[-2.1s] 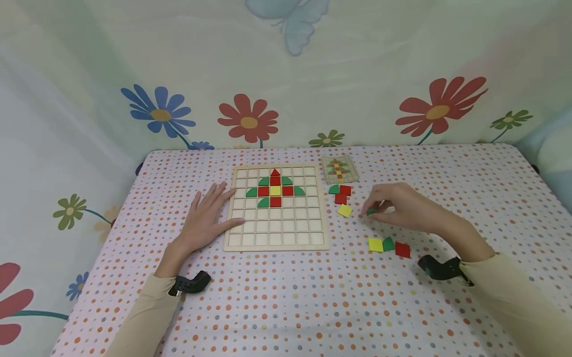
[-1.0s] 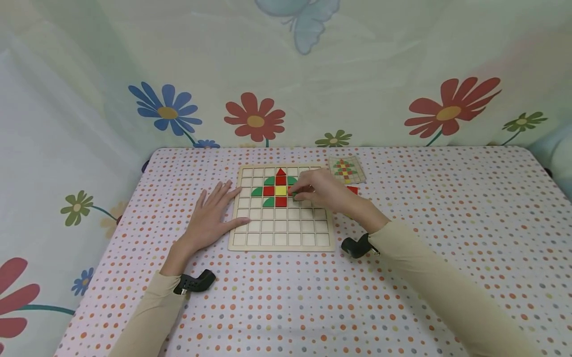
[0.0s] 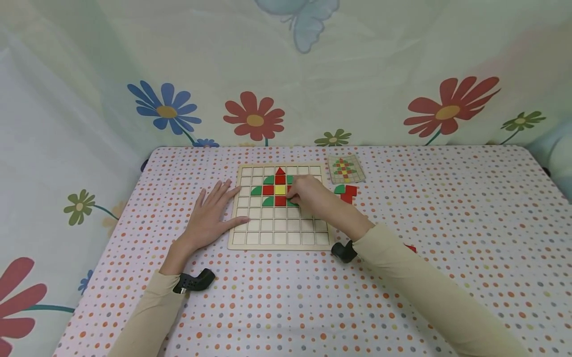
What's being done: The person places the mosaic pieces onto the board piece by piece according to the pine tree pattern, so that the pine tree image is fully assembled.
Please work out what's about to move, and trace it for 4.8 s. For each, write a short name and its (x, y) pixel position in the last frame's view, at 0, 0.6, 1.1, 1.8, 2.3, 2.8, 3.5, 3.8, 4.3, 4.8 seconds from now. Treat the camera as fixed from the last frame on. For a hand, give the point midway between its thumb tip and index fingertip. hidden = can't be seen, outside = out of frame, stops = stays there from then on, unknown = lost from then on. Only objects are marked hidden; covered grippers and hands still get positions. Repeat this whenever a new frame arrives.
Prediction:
green quarter-circle tile: (395, 246) (395, 246) (395, 246) (391, 242) (391, 235) (277, 212) (255, 215) stops
right hand: (301, 200) (337, 225) (400, 251) (401, 247) (398, 239) (290, 211) (264, 211) (264, 212) (267, 216) (304, 214)

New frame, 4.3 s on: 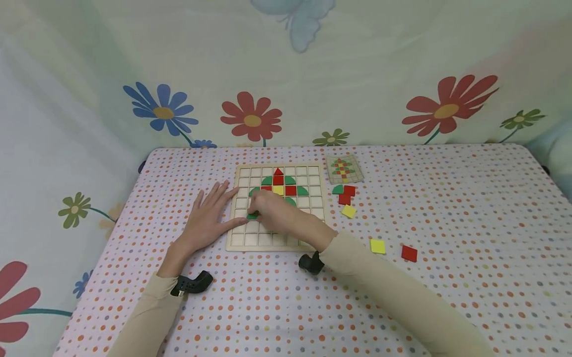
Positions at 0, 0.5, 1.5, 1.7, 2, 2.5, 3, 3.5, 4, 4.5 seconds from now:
red square tile: (349, 190) (349, 190) (349, 189) (351, 189) (352, 188) (350, 188) (270, 204) (265, 212) stops
right hand: (264, 217) (302, 215) (357, 192) (363, 191) (364, 191) (357, 192) (283, 204) (274, 210) stops

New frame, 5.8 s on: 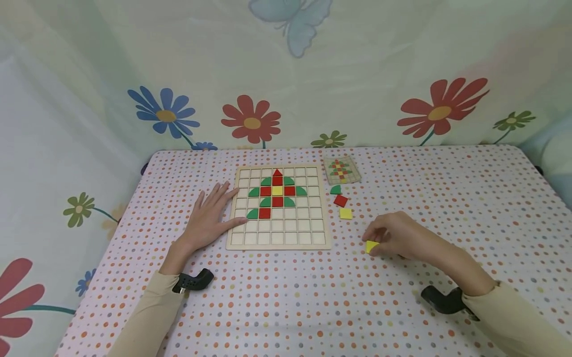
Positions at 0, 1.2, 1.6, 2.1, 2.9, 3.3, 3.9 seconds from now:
yellow square tile: (372, 246) (287, 213) (278, 210) stops
right hand: (379, 251) (299, 212) (288, 208) (287, 212) (288, 215) (320, 231) (409, 252)

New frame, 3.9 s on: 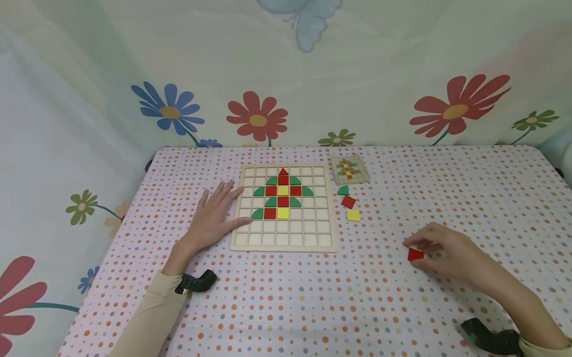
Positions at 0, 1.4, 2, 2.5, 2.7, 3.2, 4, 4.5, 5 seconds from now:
red square tile: (416, 255) (306, 215) (297, 213) stops
right hand: (420, 256) (319, 215) (306, 210) (304, 211) (303, 212) (306, 213) (353, 195) (355, 193) (361, 193)

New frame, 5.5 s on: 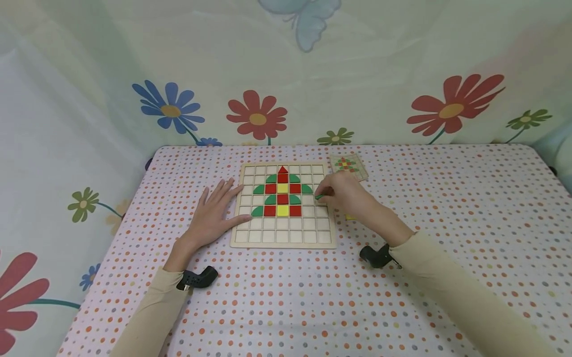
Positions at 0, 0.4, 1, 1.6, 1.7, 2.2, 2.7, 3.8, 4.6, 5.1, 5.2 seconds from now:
green quarter-circle tile: (318, 196) (306, 207) stops
red square tile: (349, 200) (349, 200) (349, 200) (349, 200) (349, 200) (349, 200) (349, 200) (334, 196) (282, 221) stops
right hand: (330, 200) (316, 209) (319, 209) (317, 209) (316, 210) (327, 209) (358, 202) (345, 199) (292, 221) stops

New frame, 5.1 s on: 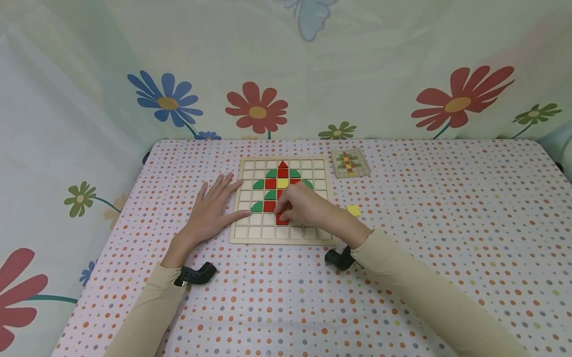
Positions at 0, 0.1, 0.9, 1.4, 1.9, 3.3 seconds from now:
yellow square tile: (354, 210) (354, 210) (354, 210) (353, 210) (355, 211) (280, 232)
right hand: (290, 218) (290, 218) (294, 221) (358, 214) (363, 216) (290, 230)

